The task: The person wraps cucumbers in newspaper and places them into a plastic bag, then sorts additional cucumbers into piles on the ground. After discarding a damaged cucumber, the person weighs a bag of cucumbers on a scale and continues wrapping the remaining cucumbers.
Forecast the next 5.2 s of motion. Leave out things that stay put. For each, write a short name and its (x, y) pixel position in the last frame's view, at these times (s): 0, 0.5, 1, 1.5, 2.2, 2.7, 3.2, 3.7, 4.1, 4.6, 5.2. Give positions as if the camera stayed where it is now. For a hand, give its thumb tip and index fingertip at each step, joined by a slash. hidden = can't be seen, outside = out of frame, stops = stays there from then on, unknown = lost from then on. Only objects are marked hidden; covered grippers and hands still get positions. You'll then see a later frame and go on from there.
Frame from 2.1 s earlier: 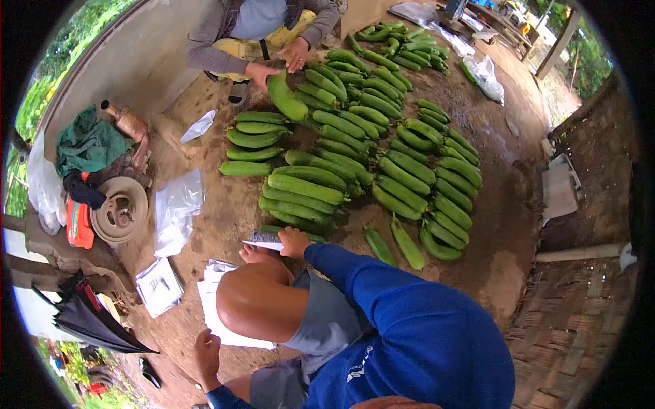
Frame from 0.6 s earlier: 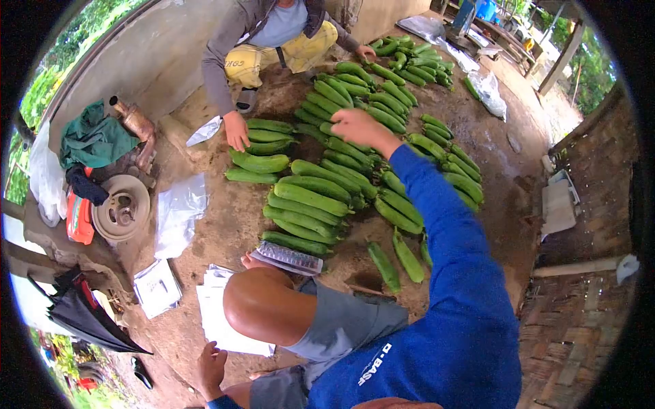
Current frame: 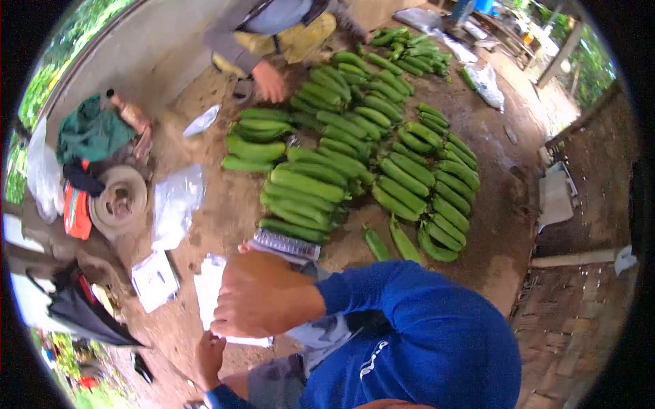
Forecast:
light green cucumber: (307, 185) (307, 185) (295, 181) (281, 210) (285, 223) (296, 224) stops
left hand: (224, 341)/(216, 331) (209, 365)/(200, 357) (211, 371)/(203, 364) (215, 363)/(207, 357) (222, 355)/(214, 350) (221, 345)/(211, 338) (221, 337)/(211, 329) (220, 340)/(211, 332) (221, 344)/(212, 336) (221, 354)/(213, 348) (223, 350)/(214, 343)
right hand: (241, 335)/(246, 327) (225, 337)/(225, 331) (306, 191)/(308, 170) (292, 222)/(296, 211) (294, 228)/(296, 222) (295, 246)/(289, 236) (286, 266)/(283, 263) (290, 277)/(282, 267) (286, 277)/(279, 268) (300, 228)/(299, 222) (318, 184)/(320, 164)

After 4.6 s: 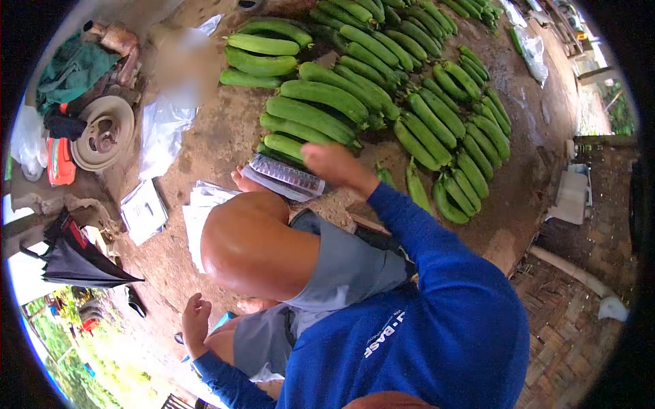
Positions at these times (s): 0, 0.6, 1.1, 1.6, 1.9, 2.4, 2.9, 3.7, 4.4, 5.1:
thick green cucumber: (326, 97) (320, 94) (354, 82) (360, 71) (357, 69) (405, 69) (327, 91) (322, 98) stops
right hand: (306, 162)/(305, 155) (334, 110)/(340, 87) (361, 91)/(367, 88) (362, 87)/(380, 71) (357, 82)/(370, 75) (405, 80)/(400, 82) (335, 107)/(347, 87) (346, 98)/(356, 85) (364, 108)/(369, 94) (365, 103)/(366, 94)

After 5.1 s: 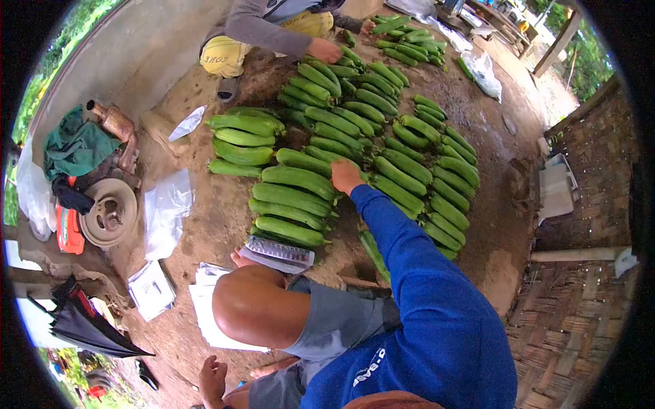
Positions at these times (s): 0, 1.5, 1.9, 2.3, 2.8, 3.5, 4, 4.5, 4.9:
newspaper-wrapped cucumber: (277, 255) (277, 255) (277, 255) (277, 255) (265, 249) (274, 252) (271, 253) (263, 255) (210, 253)
left hand: (224, 366)/(214, 358) (245, 392)/(233, 388) (246, 368)/(235, 364) (245, 368)/(230, 359) (237, 384)/(225, 378) (212, 394)/(207, 391) (211, 390)/(203, 387) (214, 377)/(201, 371) (198, 316)/(198, 310)
right hand: (335, 176)/(335, 168) (259, 250)/(268, 234) (212, 343)/(232, 319) (180, 350)/(211, 339) (257, 271)/(256, 270) (297, 269)/(293, 259) (286, 257)/(285, 247) (282, 268)/(282, 254) (236, 271)/(228, 252)

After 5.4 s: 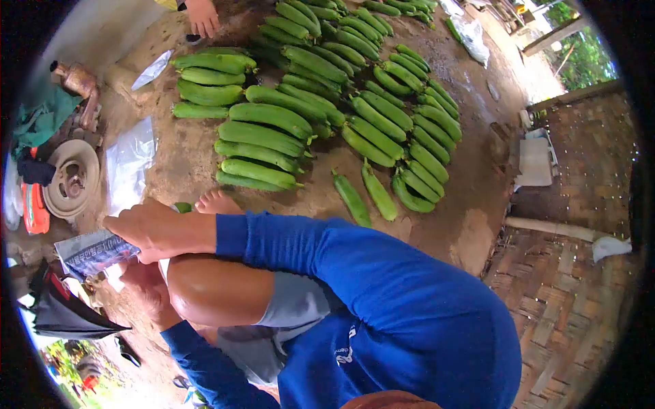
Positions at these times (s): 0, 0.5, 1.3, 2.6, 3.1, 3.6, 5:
newspaper-wrapped cucumber: (102, 251) (107, 266) (115, 263) (117, 271) (118, 270) (119, 271) (111, 341)
left hand: (119, 272)/(124, 240) (126, 260)/(129, 248) (121, 261)/(131, 246) (122, 272)/(126, 253) (123, 274)/(126, 255) (125, 273)/(127, 256) (106, 354)/(103, 342)
right hand: (141, 255)/(117, 229) (132, 259)/(122, 245) (152, 258)/(139, 235) (157, 262)/(131, 239) (158, 261)/(132, 239) (159, 265)/(138, 238) (274, 127)/(278, 102)

